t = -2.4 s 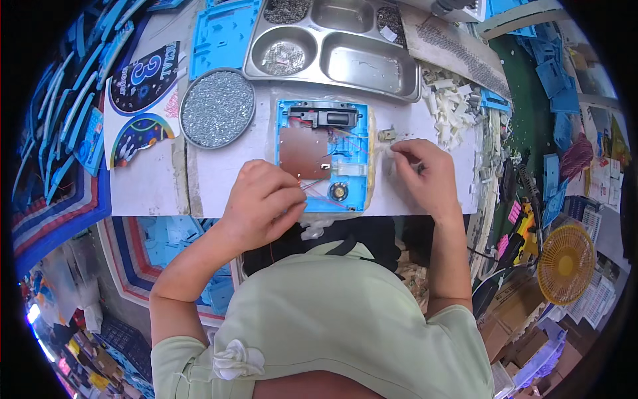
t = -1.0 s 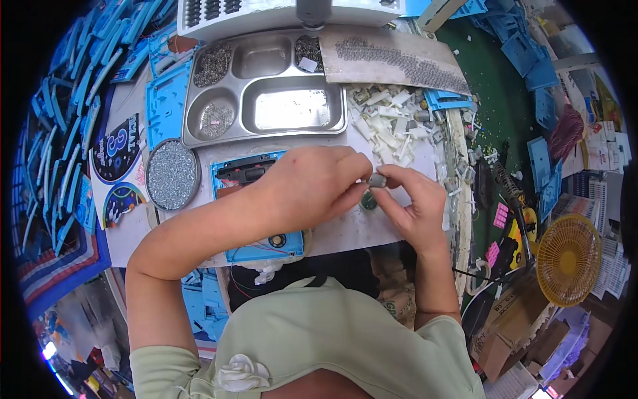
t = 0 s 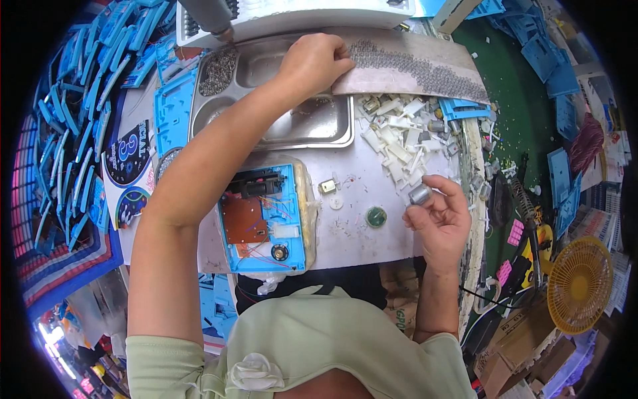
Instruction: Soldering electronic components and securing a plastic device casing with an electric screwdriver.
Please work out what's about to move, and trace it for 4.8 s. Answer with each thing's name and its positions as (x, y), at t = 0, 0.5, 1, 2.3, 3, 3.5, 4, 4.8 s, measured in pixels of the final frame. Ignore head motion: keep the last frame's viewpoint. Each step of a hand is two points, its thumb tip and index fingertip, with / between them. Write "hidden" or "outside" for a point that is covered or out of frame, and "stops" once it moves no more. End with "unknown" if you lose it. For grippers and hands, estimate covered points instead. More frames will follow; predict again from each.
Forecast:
small silver motor: (421, 195) (392, 209) (371, 224) (297, 267) (345, 207) (297, 200) hidden hidden
bunch of thin coloured wires: (271, 204) (271, 204) (271, 204) (271, 204) (258, 209) (250, 212) (255, 219) (269, 198)
left hand: (349, 63)/(340, 58) (339, 174)/(347, 163) (304, 257)/(306, 248) (281, 266)/(272, 260) (271, 213)/(277, 207) (252, 234)/(252, 224) (259, 243)/(263, 232) (260, 207)/(257, 198)
right hand: (406, 211)/(423, 175) (393, 224)/(392, 201) (362, 241)/(364, 207) (299, 273)/(289, 264) (343, 220)/(344, 199) (301, 209)/(297, 193) (272, 209)/(256, 202) (280, 198)/(275, 194)

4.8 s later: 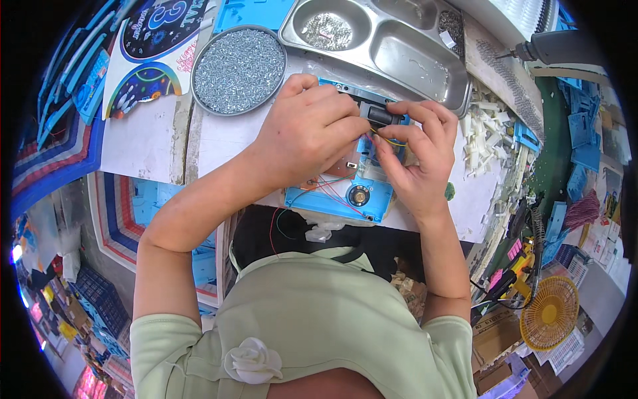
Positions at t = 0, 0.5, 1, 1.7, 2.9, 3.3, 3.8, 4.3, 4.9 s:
black-handled soldering iron: (535, 224) (535, 224) (535, 224) hidden (513, 293) (496, 211) (452, 222) (437, 210) (436, 206)
bunch of thin coloured wires: (377, 133) (347, 128) (361, 127) hidden hidden hidden hidden (390, 144) (391, 143)
left hand: (351, 138)/(362, 126) (330, 129)/(335, 119) (333, 139)/(342, 129) (340, 131)/(348, 113) (378, 142)/(384, 134) (377, 147)/(382, 141) (371, 143)/(378, 135) (372, 148)/(382, 139) (373, 147)/(384, 138)
right hand: (381, 137)/(387, 132) (359, 137)/(361, 123) (376, 140)/(380, 133) (391, 149)/(396, 144) (524, 307)/(527, 299) (505, 234)/(507, 209) (448, 227)/(463, 218) (429, 215)/(447, 205) (427, 210)/(444, 201)

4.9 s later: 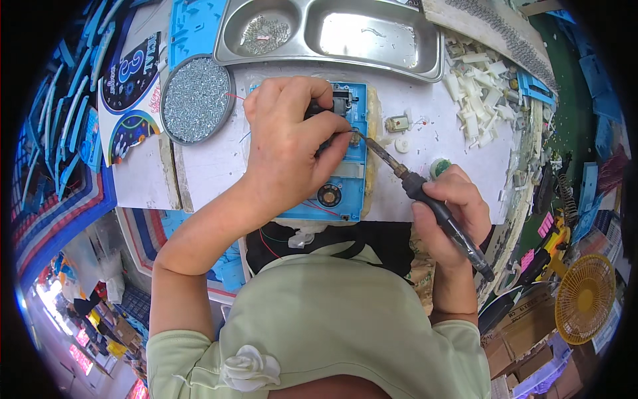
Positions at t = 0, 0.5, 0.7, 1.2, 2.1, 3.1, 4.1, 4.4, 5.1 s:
black-handled soldering iron: (422, 194) (419, 188) (429, 193) (440, 195) (442, 194) (417, 202) (411, 213) (409, 210) (417, 213)
left hand: (336, 140)/(342, 128) (338, 139)/(342, 128) (338, 138)/(342, 127) (338, 139)/(342, 128) (325, 136)/(335, 125) (334, 149)/(343, 142) stops
right hand: (411, 200)/(427, 187) (410, 199)/(425, 180) (420, 204)/(435, 184) (429, 206)/(448, 185) (432, 206)/(450, 185) (411, 211)/(425, 194) (406, 215)/(419, 205) (405, 214)/(416, 203) (411, 215)/(425, 206)

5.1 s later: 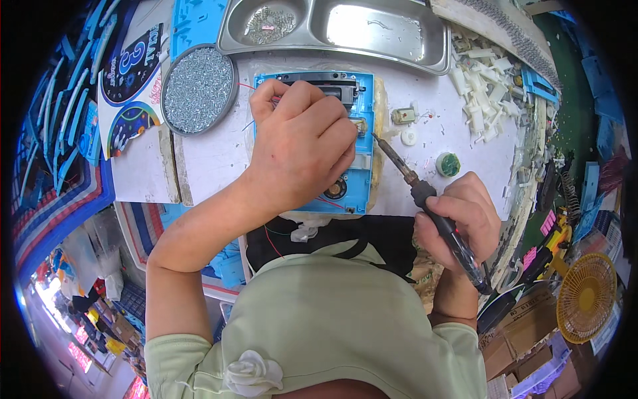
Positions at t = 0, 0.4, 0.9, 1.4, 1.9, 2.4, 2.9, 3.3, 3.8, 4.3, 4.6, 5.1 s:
black-handled soldering iron: (429, 203) (429, 202) (433, 200) (452, 188) (462, 177) (340, 83) (362, 75) (402, 104) (396, 89) (344, 77) (335, 94) (316, 98)
bunch of thin coloured wires: hidden hidden hidden (293, 112) (311, 112) (304, 111) (324, 111) (323, 118) (322, 115) (319, 114) (315, 118) (308, 120)
left hand: (339, 139)/(346, 136) (340, 139)/(347, 135) (343, 136)/(350, 132) (271, 136)/(270, 121) (293, 121)/(289, 113) (304, 114)/(297, 104) (316, 118)/(315, 108) (308, 123)/(305, 115) (306, 121)/(301, 114) (313, 126)/(314, 113) (313, 124)/(320, 121) (305, 121)/(308, 120)
right hand: (417, 209)/(434, 198) (419, 207)/(435, 197) (421, 205)/(437, 197) (441, 196)/(458, 187) (444, 180)/(465, 160) (315, 125)/(324, 62) (334, 110)/(346, 46) (368, 132)/(389, 76) (360, 129)/(389, 69) (330, 107)/(315, 63) (330, 123)/(304, 90) (318, 127)/(284, 105)

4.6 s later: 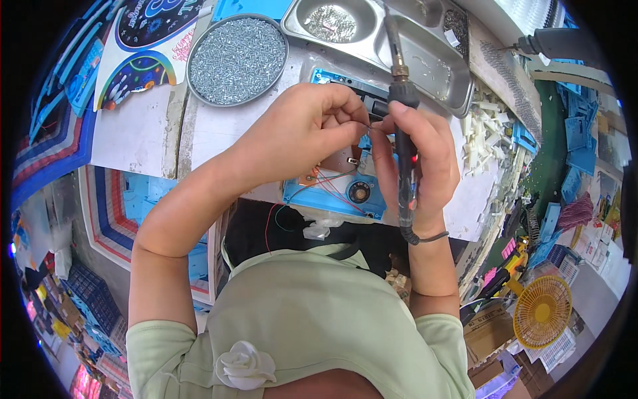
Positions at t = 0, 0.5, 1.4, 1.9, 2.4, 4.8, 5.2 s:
black-handled soldering iron: (404, 115) (390, 113) (445, 196) (414, 193) (411, 190) (418, 188) (419, 188)
left hand: (361, 131)/(363, 129) (354, 126)/(353, 125) (355, 124)/(349, 116) (354, 119)/(348, 115) (351, 118)/(345, 114) stops
right hand: (378, 135)/(393, 105) (369, 136)/(380, 111) (425, 204)/(452, 193) (399, 198)/(416, 189) (396, 193)/(410, 186) (406, 193)/(420, 179) (407, 194)/(420, 179)

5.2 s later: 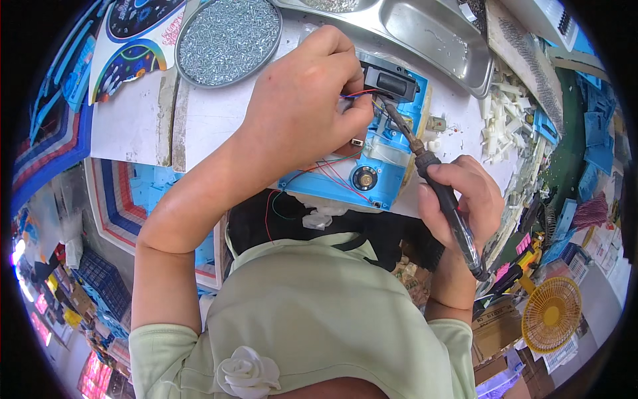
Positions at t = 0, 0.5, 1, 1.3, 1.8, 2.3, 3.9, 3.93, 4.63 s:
black-handled soldering iron: (433, 177) (429, 174) (429, 171) (431, 171) (445, 189) (458, 199) (469, 175) (465, 170) (435, 231)
bunch of thin coloured wires: (372, 94) (369, 93) (369, 94) (371, 93) (371, 94) (368, 94) (338, 76) stops
left hand: (354, 94)/(344, 87) (353, 97)/(344, 90) (356, 95)/(345, 87) (358, 97)/(347, 93) (356, 94)/(346, 88) (355, 95)/(348, 84) (385, 144)/(384, 139) (382, 143)/(381, 139) (354, 162)/(362, 155)
right hand: (419, 182)/(434, 166) (413, 177)/(427, 163) (414, 173)/(429, 158) (416, 174)/(430, 158) (430, 193)/(448, 180) (442, 206)/(465, 194) (448, 185)/(474, 160) (445, 182)/(470, 156) (427, 240)/(436, 222)

